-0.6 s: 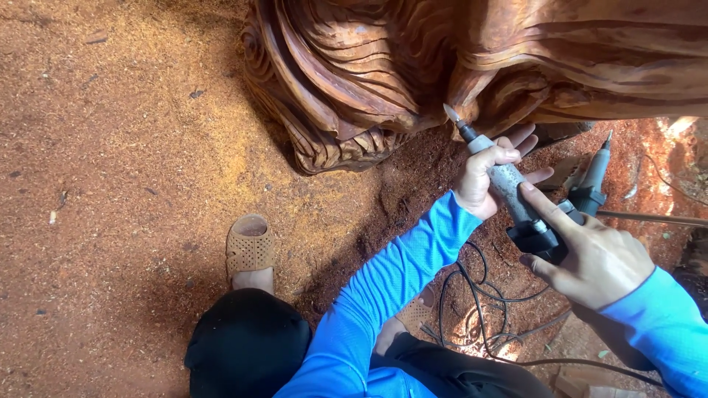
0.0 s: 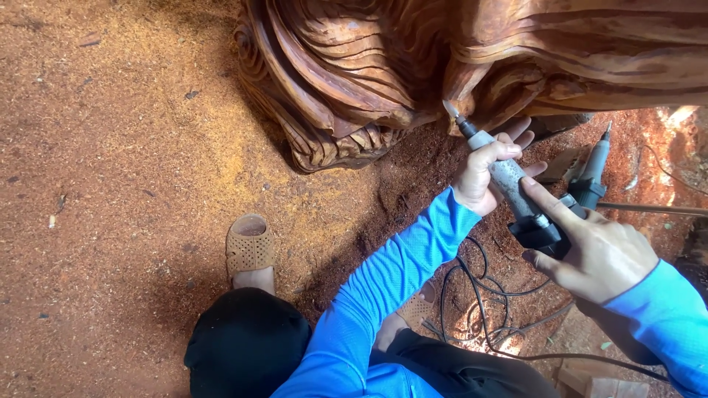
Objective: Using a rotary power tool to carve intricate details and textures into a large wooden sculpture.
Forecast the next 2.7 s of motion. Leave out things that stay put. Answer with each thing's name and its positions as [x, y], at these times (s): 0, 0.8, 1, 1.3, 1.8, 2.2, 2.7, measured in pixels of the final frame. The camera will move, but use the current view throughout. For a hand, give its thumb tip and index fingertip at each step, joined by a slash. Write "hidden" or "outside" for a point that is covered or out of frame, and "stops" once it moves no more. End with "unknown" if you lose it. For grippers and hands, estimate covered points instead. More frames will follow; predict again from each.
gray and black rotary carving tool: [512, 186] [514, 192] [514, 184] [515, 181] [521, 171] [522, 169] [527, 158]
left hand: [515, 149]/[504, 158] [517, 157]/[505, 162] [520, 150]/[508, 154] [520, 148]/[507, 152] [531, 142]/[524, 144] [527, 142]/[535, 131] [541, 134]/[545, 126]
right hand: [531, 258]/[529, 178] [533, 262]/[530, 183] [535, 255]/[532, 179] [540, 252]/[533, 176] [543, 241]/[543, 171] [546, 225]/[544, 157] [538, 216]/[552, 151]

